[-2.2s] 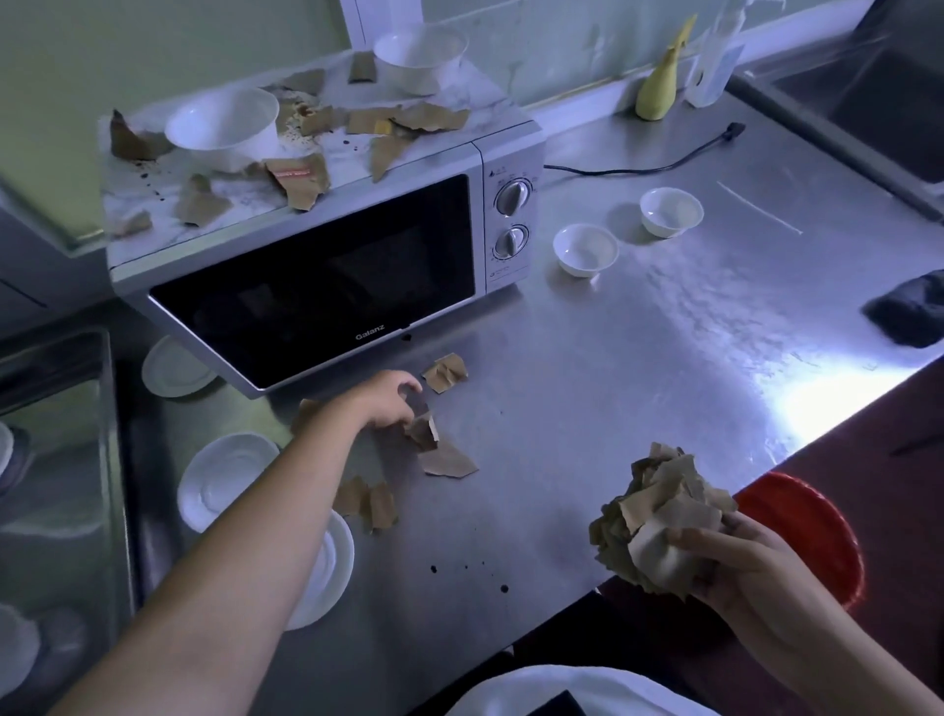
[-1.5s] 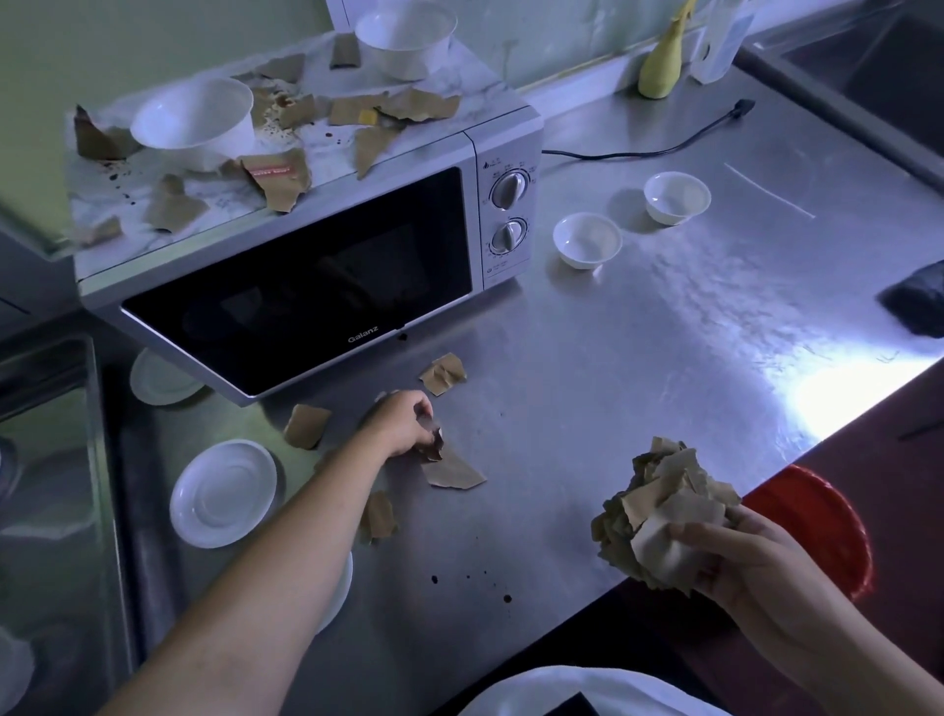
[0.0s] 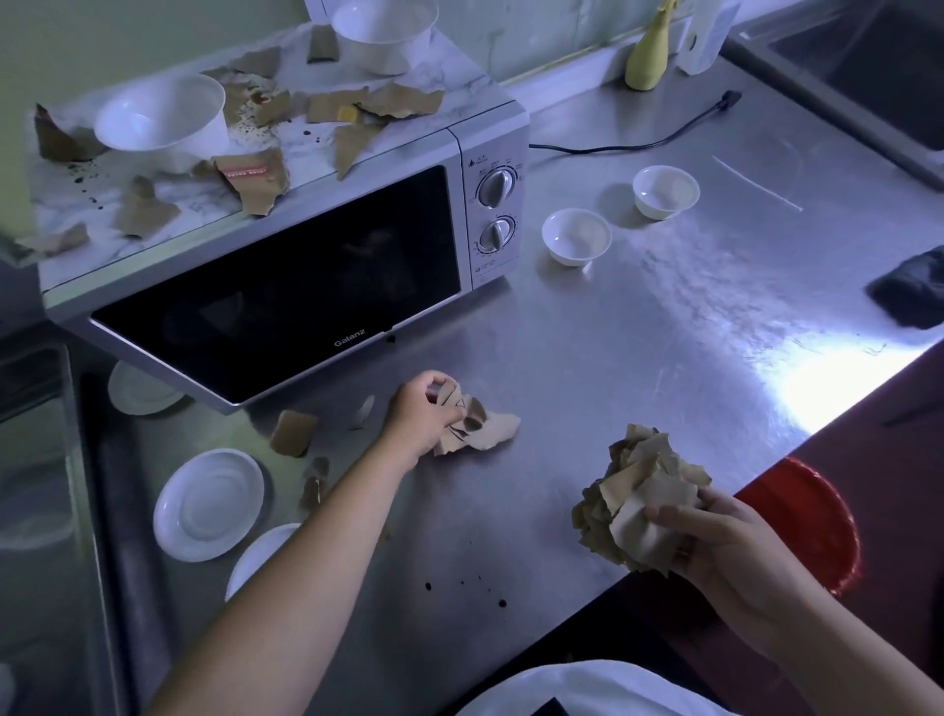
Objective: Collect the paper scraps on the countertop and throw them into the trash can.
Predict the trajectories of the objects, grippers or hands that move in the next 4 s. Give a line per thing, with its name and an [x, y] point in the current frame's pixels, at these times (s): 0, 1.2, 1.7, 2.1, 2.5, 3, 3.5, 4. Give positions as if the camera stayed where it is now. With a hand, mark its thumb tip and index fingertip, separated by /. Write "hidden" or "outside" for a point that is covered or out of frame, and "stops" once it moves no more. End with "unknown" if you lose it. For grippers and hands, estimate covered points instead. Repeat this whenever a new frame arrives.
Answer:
large bundle of brown paper scraps: [639, 502] [554, 598] [537, 551] [568, 549] [577, 549] [589, 549] stops
small brown paper pieces: [313, 490] [313, 490] [353, 536] [349, 539] [363, 541] [318, 500] [320, 510] [311, 446]
left hand: [462, 414]/[455, 391] [504, 526]/[528, 528] [333, 518]/[357, 493] [331, 512]/[337, 508] [355, 529]/[378, 503] [324, 488]/[314, 483] [321, 498]/[310, 492] [307, 451]/[287, 423]
right hand: [648, 516]/[629, 484] [570, 601]/[550, 576] [550, 566]/[535, 544] [578, 559]/[561, 541] [587, 563]/[571, 534] [596, 560]/[581, 539] [606, 555]/[587, 538] [604, 555]/[587, 535]

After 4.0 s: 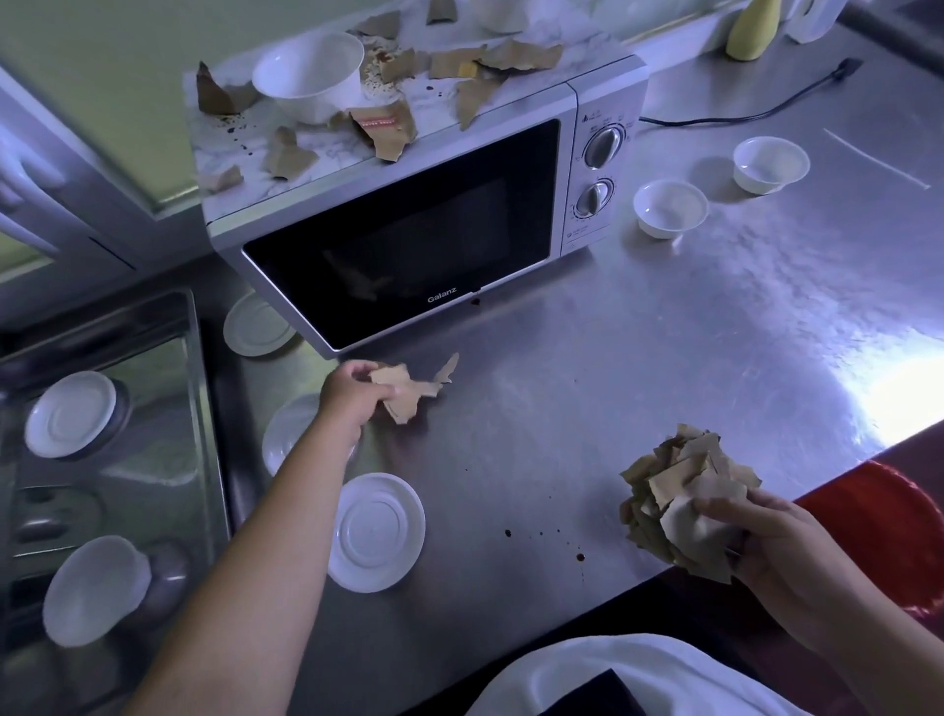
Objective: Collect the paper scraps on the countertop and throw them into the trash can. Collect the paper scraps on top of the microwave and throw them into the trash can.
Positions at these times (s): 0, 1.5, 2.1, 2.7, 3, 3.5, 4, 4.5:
large bundle of brown paper scraps: [687, 502] [700, 508] [748, 507] [924, 576] [902, 548] [859, 553] [859, 553] hidden
small brown paper pieces: [404, 391] [529, 405] [828, 449] hidden hidden hidden hidden hidden
left hand: [396, 398]/[378, 371] [527, 410]/[526, 384] [803, 496]/[820, 481] outside outside/[936, 510] outside [872, 335]/[892, 323] [551, 322]/[563, 303]
right hand: [700, 507]/[678, 491] [727, 518]/[708, 499] [863, 519]/[835, 487] outside outside outside outside [699, 201]/[699, 188]

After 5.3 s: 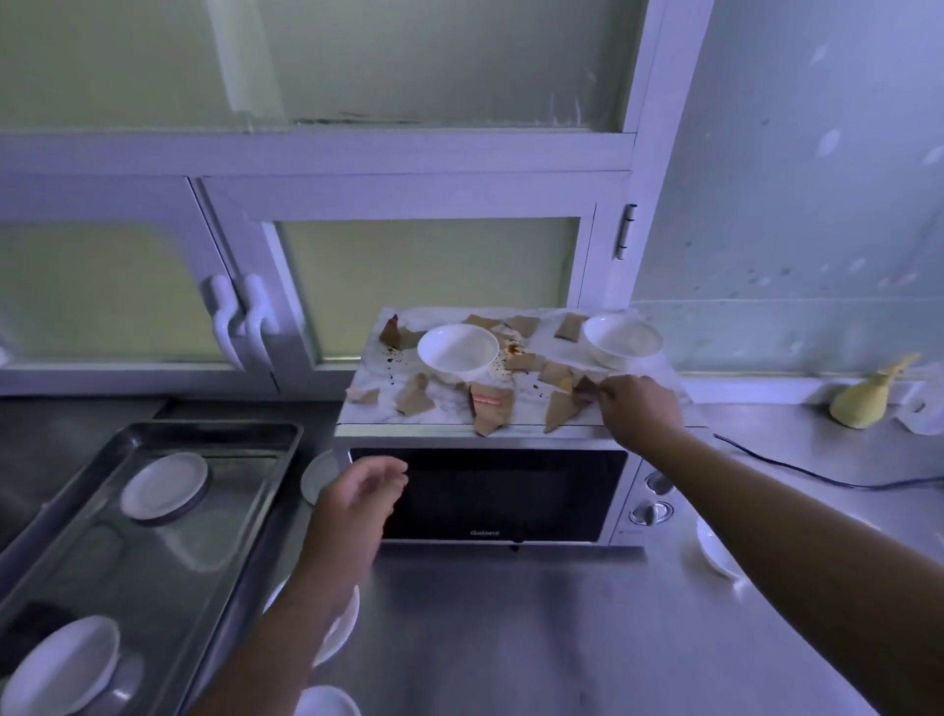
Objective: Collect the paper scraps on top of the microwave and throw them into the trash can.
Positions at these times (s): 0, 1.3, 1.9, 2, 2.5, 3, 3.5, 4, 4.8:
flat stack of brown paper scraps: [588, 387] [553, 414] [559, 447] [550, 481] [561, 524] [583, 547] [645, 557] [655, 554] [692, 569]
left hand: [397, 482]/[410, 471] [437, 430]/[440, 427] [516, 485]/[523, 483] [539, 509]/[544, 506] [565, 539]/[567, 526] [576, 553]/[587, 535] [547, 441]/[523, 384] [514, 436]/[522, 388] [565, 442]/[569, 400]
right hand: [610, 392]/[607, 409] [559, 428]/[548, 421] [567, 456]/[565, 451] [563, 480]/[577, 488] [573, 558]/[577, 539] [589, 579]/[587, 555] [663, 571]/[652, 550] [658, 566]/[667, 553] [687, 575]/[696, 563]

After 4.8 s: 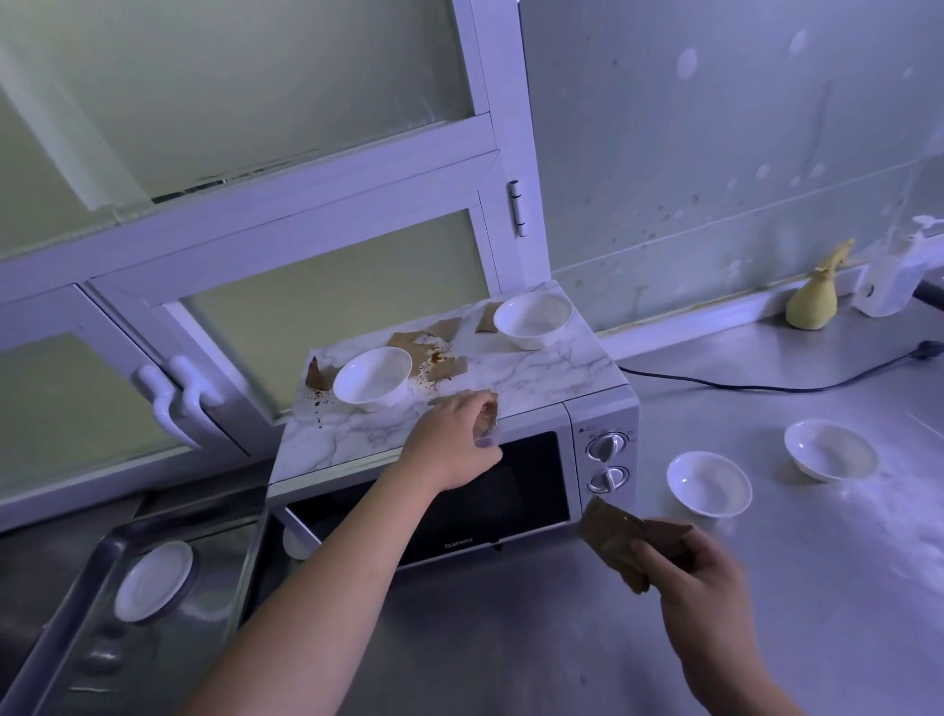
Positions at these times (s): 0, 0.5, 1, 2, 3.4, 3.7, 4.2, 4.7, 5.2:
flat stack of brown paper scraps: [627, 540] [610, 523] [533, 572] outside hidden hidden hidden hidden hidden
left hand: [492, 442]/[491, 398] [452, 415]/[455, 406] [521, 576]/[516, 550] outside outside [650, 696]/[664, 682] [316, 459]/[317, 450] [336, 391]/[338, 405] [321, 357]/[314, 375]
right hand: [619, 550]/[620, 536] [601, 533]/[609, 521] [559, 576]/[547, 565] outside outside outside [469, 437]/[465, 442] [493, 389]/[488, 393] [426, 372]/[455, 367]

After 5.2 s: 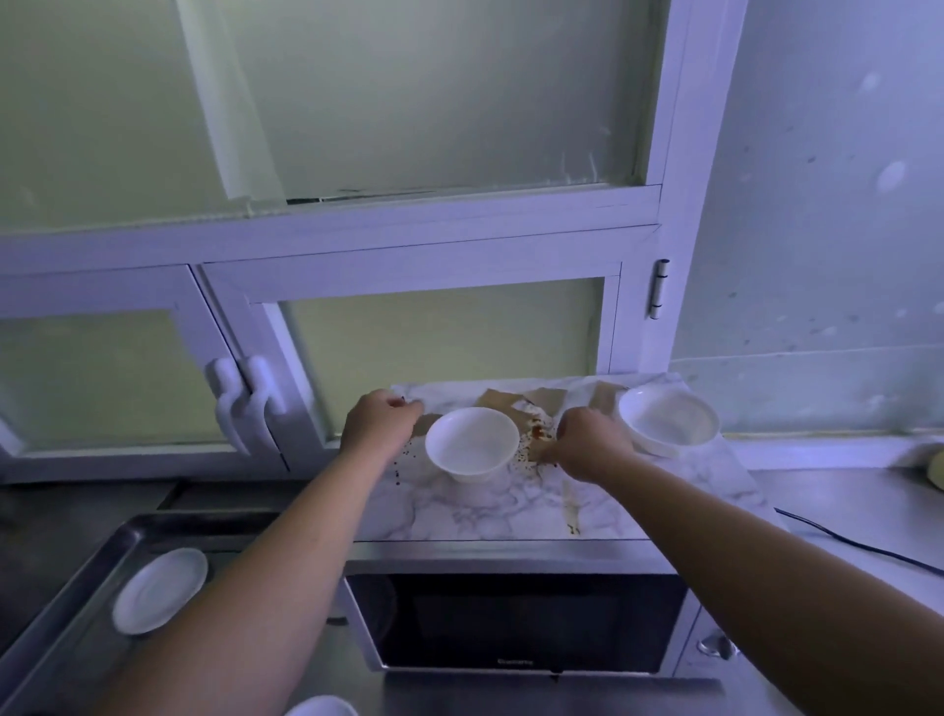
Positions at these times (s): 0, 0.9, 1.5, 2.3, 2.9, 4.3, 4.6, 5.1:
stained brown paper scraps: [423, 424] [416, 425] [430, 435] [497, 388] [606, 396] [701, 445] [721, 464] [738, 481]
left hand: [420, 406]/[407, 423] [399, 426]/[401, 421] [405, 427]/[406, 419] [483, 373]/[484, 366] [492, 407]/[485, 391] [573, 392]/[572, 381] [613, 384]/[599, 376] [619, 396]/[607, 385]
right hand: [529, 449]/[561, 451] [537, 422]/[537, 421] [489, 433]/[500, 423] [497, 396]/[491, 388] [599, 387]/[597, 363] [727, 427]/[738, 393] [757, 445]/[765, 407] [785, 463]/[794, 426]

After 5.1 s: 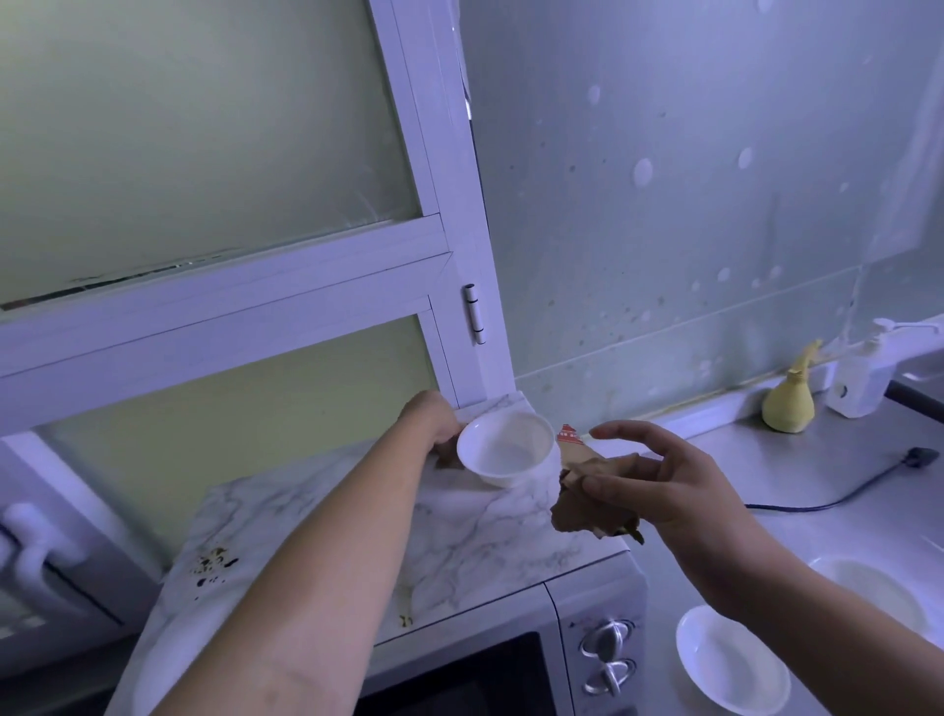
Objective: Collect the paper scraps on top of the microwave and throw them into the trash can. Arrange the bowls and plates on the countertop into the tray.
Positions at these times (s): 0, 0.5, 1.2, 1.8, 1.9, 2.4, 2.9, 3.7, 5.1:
stained brown paper scraps: [592, 492] [620, 497] outside hidden hidden hidden hidden outside hidden
left hand: [461, 434]/[451, 423] [449, 464]/[454, 452] outside unknown
right hand: [586, 486]/[590, 440] [613, 494]/[615, 446] outside unknown

